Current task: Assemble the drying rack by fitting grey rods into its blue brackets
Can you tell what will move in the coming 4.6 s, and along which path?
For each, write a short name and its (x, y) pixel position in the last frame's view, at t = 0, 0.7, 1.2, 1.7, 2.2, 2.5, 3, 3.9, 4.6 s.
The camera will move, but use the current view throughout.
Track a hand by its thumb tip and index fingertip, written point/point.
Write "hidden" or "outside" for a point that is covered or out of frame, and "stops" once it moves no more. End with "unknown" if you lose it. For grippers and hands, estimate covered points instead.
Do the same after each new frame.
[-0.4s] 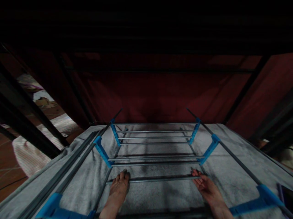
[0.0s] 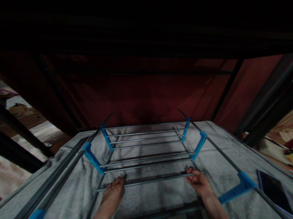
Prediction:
grey metal rod: (151, 181) (152, 183) (148, 181) (147, 178) (145, 173) (145, 170) (147, 167) (144, 158) (146, 155)
left hand: (114, 192)/(124, 180) (125, 189)/(132, 186) (124, 188)/(127, 184) (127, 185)/(128, 182) (128, 185)/(128, 181) (128, 182)/(128, 177) (130, 179)/(130, 174) (129, 165)/(130, 160) (129, 160)/(131, 156)
right hand: (191, 173)/(193, 170) (191, 174)/(194, 171) (192, 170)/(194, 168) (193, 162)/(195, 162) (193, 154)/(192, 155) (190, 148)/(191, 149) (190, 146)/(193, 149) (191, 146)/(192, 148) (201, 152)/(201, 144)

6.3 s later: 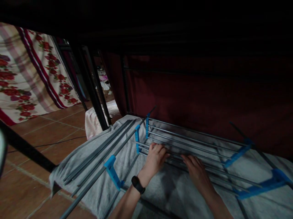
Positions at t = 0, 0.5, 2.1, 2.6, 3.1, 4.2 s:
right hand: (188, 164)/(180, 157) (191, 167)/(181, 158) (142, 144)/(139, 139) (140, 144)/(138, 139) (141, 143)/(138, 141) (143, 144)/(143, 142)

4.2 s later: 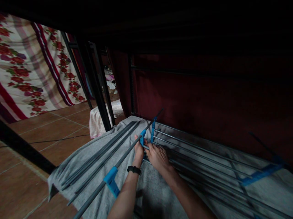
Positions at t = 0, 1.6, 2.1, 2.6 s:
grey metal rod: (185, 167) (192, 169) (191, 168) (197, 169)
right hand: (148, 150)/(148, 148) (192, 170)/(196, 171) (192, 169)/(195, 170) (200, 177)/(198, 168)

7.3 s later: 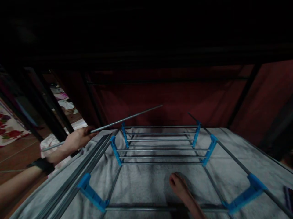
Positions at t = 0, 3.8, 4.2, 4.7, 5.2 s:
grey metal rod: (106, 127) (164, 176) stops
left hand: (95, 131)/(93, 131) (148, 179)/(152, 176) (148, 176)/(150, 173) (149, 176)/(151, 175) (149, 178)/(152, 177)

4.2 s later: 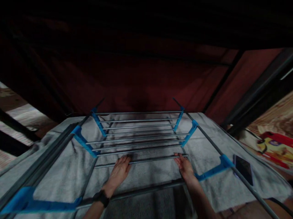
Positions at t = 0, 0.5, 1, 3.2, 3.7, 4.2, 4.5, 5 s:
left hand: (128, 165)/(131, 161) (130, 164)/(132, 163) (130, 167)/(133, 164) (133, 170)/(133, 166) (132, 170)/(134, 167) (132, 171)/(135, 167) (132, 171)/(134, 168) (129, 165)/(131, 163)

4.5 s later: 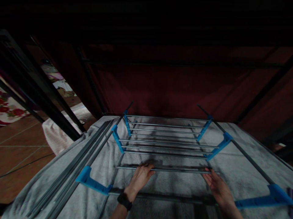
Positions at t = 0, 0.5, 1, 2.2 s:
grey metal rod: (166, 170) (161, 164) (160, 167) (165, 169)
left hand: (154, 172)/(155, 170) (151, 166)/(153, 164) (150, 169)/(152, 167) (144, 169)/(149, 165)
right hand: (211, 172)/(211, 172) (212, 165)/(213, 167) unknown

